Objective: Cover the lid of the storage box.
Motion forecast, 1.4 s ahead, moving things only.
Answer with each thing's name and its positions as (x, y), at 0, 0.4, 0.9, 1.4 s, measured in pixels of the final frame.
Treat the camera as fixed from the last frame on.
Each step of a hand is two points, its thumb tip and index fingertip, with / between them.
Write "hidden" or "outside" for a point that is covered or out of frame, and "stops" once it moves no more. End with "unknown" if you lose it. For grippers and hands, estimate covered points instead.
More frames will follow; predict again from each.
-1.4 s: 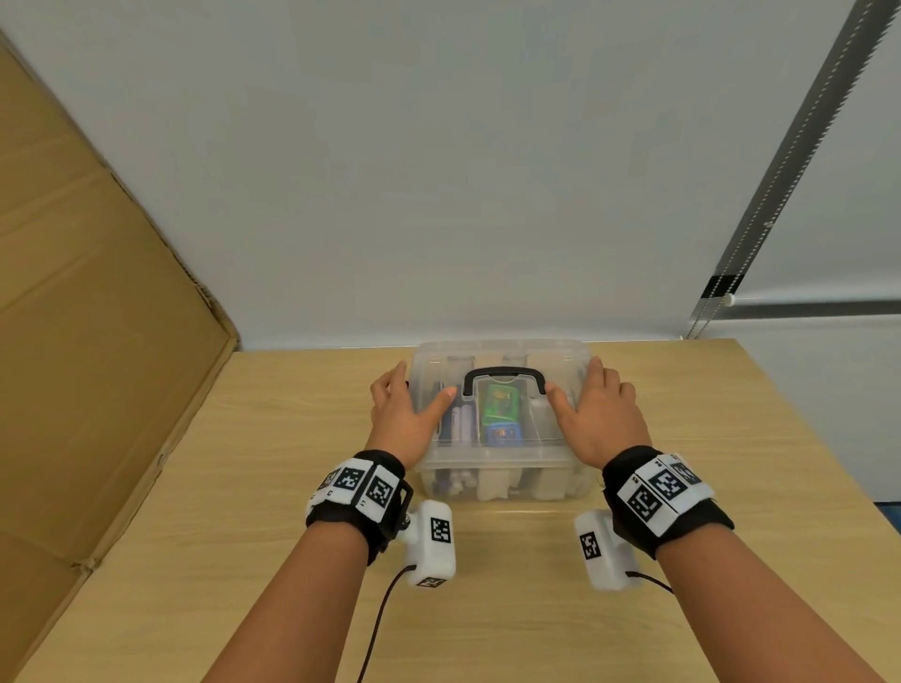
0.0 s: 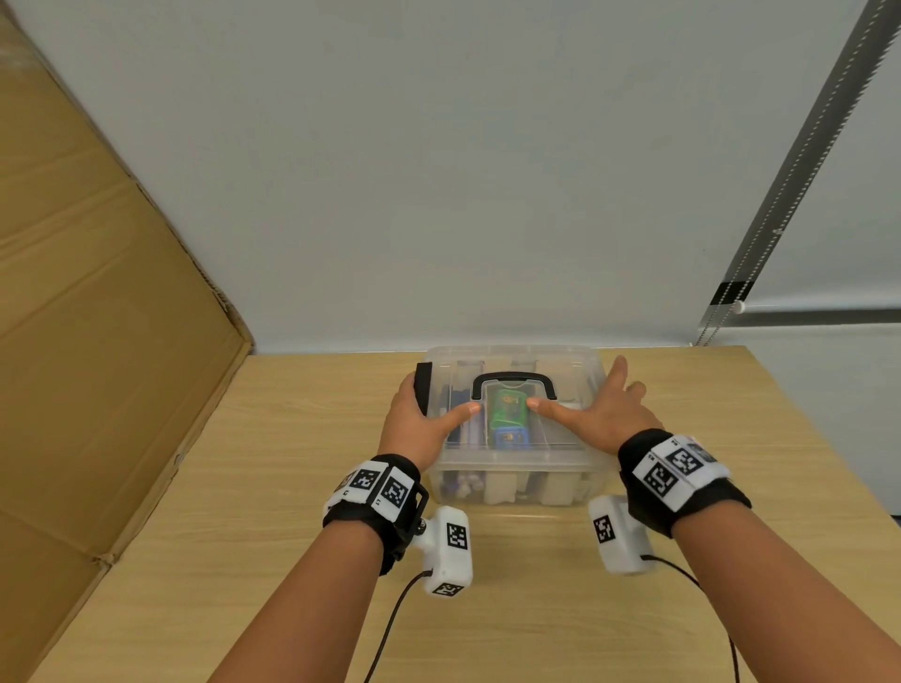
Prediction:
left hand: (475, 404)/(438, 370) (479, 409)/(431, 368) (475, 407)/(432, 367) (458, 397)/(427, 373)
right hand: (529, 402)/(613, 357) (532, 402)/(622, 360) (535, 402)/(598, 351) (558, 394)/(600, 359)

